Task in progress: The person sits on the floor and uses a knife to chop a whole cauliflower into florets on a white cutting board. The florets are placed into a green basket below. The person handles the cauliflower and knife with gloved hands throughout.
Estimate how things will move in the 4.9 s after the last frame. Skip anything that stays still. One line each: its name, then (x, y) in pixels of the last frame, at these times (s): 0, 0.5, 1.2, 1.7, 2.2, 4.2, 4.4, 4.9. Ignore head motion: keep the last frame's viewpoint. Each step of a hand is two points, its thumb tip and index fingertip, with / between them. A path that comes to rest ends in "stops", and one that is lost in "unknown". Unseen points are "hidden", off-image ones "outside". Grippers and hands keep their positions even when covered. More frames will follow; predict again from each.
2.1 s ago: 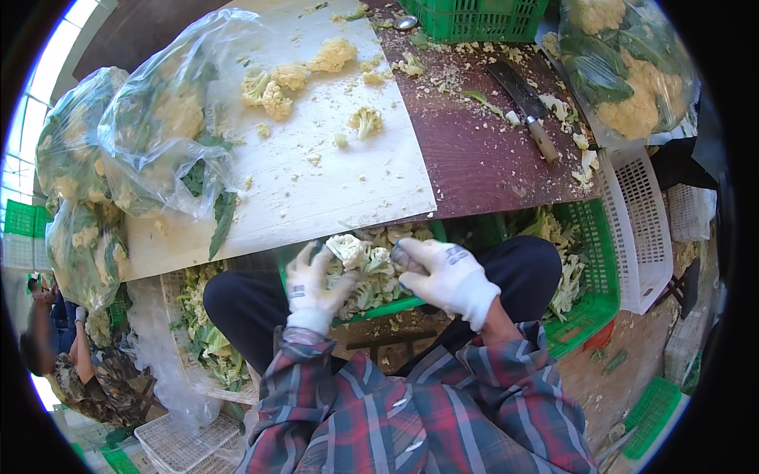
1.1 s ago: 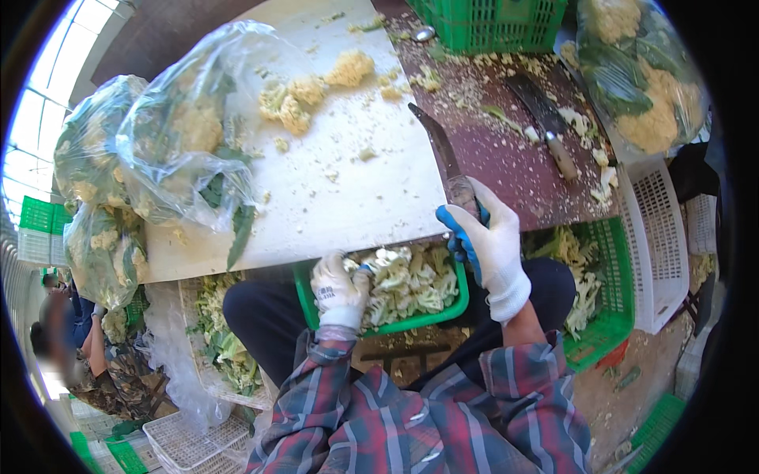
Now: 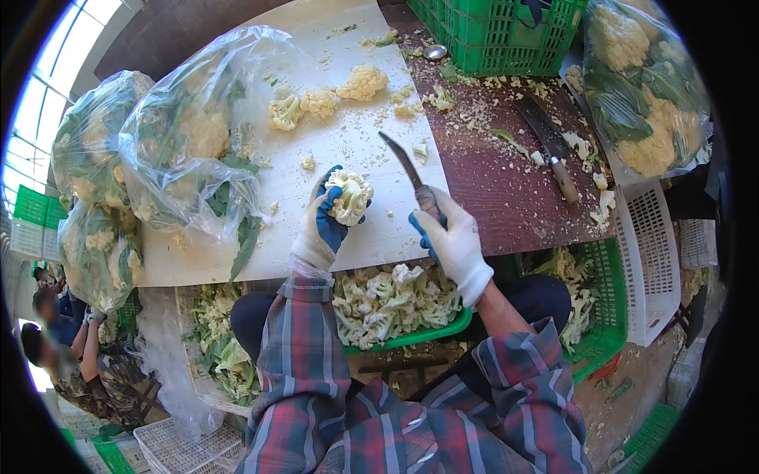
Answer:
curved knife: (415, 180) (398, 215) (381, 212) (391, 200) (380, 227) (440, 207) (429, 208) (394, 207)
cauliflower chunk: (349, 196) (354, 199) (358, 195) (361, 202) (353, 211) hidden hidden hidden
round cauliflower chunk: (319, 102) (319, 102) (319, 102) (319, 102) (319, 102) (333, 99) (335, 117) (350, 191)
left hand: (331, 187)/(339, 167) (347, 201)/(334, 180) (347, 202)/(341, 192) (360, 212)/(350, 210) (349, 218)/(345, 216) (336, 111)/(313, 90) (345, 123)/(322, 106) (323, 182)/(325, 177)
right hand: (416, 217)/(418, 205) (404, 245)/(408, 232) (393, 241)/(399, 224) (400, 227)/(406, 216) (388, 259)/(395, 236) (442, 237)/(448, 222) (439, 237)/(445, 221) (400, 238)/(404, 222)

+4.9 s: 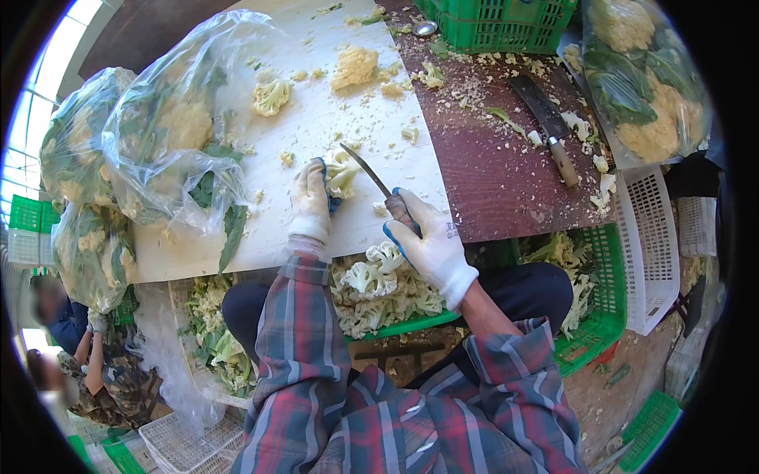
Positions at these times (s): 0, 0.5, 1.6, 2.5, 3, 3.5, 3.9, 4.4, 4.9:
curved knife: (384, 191) (383, 189) (395, 192) (424, 184) (392, 199) (379, 195) (369, 190) (380, 194) (424, 204)
round cauliflower chunk: (340, 174) (352, 173) (358, 173) (364, 175) (365, 177) (357, 174) (351, 171) (370, 182) (373, 183)
left hand: (312, 166)/(315, 160) (330, 164)/(325, 159) (344, 169)/(339, 156) (345, 179)/(339, 167) (342, 176)/(339, 166) (332, 175)/(328, 172) (328, 173)/(322, 176) (346, 190)/(352, 149) (362, 190)/(355, 155)
right hand: (391, 223)/(396, 206) (389, 222)/(395, 192) (401, 228)/(408, 197) (426, 217)/(437, 191) (403, 233)/(408, 204) (391, 223)/(391, 210) (382, 221)/(386, 207) (399, 218)/(397, 193) (445, 231)/(441, 201)

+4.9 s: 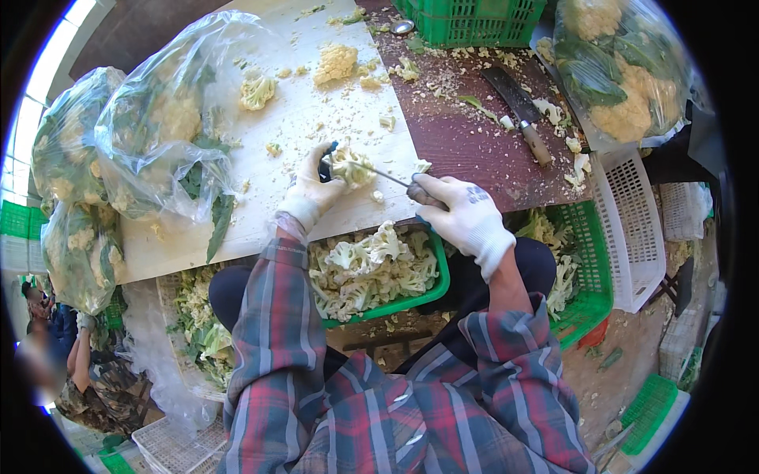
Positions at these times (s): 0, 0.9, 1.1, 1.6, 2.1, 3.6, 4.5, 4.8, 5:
curved knife: (401, 182) (364, 175) (371, 183) (469, 138) (443, 162) (356, 171) (356, 181) (373, 168) (368, 170)
round cauliflower chunk: (352, 167) (356, 159) (363, 158) (349, 230) hidden hidden hidden hidden hidden
large cauliflower chunk: (336, 64) (336, 64) (336, 64) (336, 64) (334, 60) (328, 162) (327, 163) (322, 171) (328, 168)
left hand: (342, 176)/(334, 143) (331, 168)/(314, 162) (360, 148)/(342, 121) (350, 227)/(346, 212) (344, 67)/(321, 48) (313, 164)/(308, 144) (324, 179)/(315, 168) (318, 176)/(310, 167) (315, 166)/(312, 151)
right hand: (422, 207)/(417, 180) (371, 199)/(379, 185) (374, 200)/(378, 179) (470, 163)/(476, 146) (439, 175)/(449, 147) (372, 192)/(372, 185) (370, 202)/(373, 192) (385, 188)/(387, 183) (384, 198)/(383, 175)

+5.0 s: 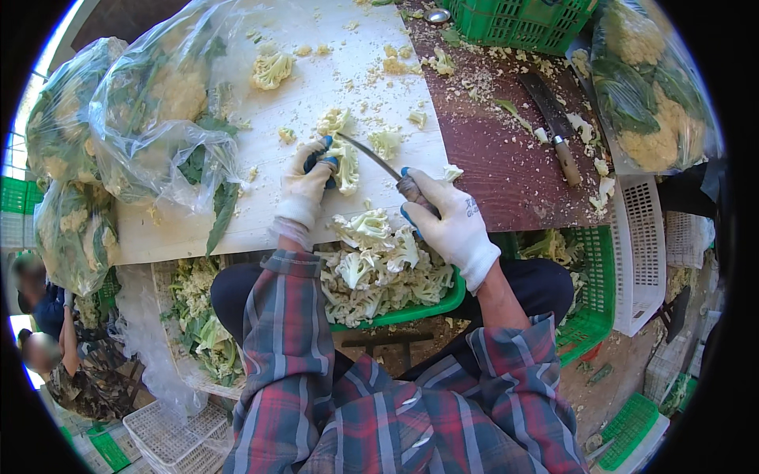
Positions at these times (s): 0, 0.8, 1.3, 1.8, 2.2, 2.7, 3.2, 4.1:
curved knife: (393, 173) (381, 189) (400, 162) (385, 225) (385, 258) (368, 252) (403, 251) (485, 180)
large cauliflower chunk: (343, 162) (338, 162) (359, 159) (364, 257) hidden hidden hidden hidden
left hand: (329, 160)/(326, 142) (309, 150)/(308, 146) (370, 153)/(355, 132) (350, 229)/(339, 204) (384, 292)/(347, 250) (362, 278)/(339, 249) (356, 279)/(338, 253) (267, 227)/(242, 209)
right hand: (409, 206)/(408, 180) (403, 212)/(403, 197) (412, 189)/(413, 181) (408, 260)/(409, 225) (418, 283)/(407, 255) (407, 266)/(390, 244) (422, 262)/(408, 247) (468, 210)/(474, 200)

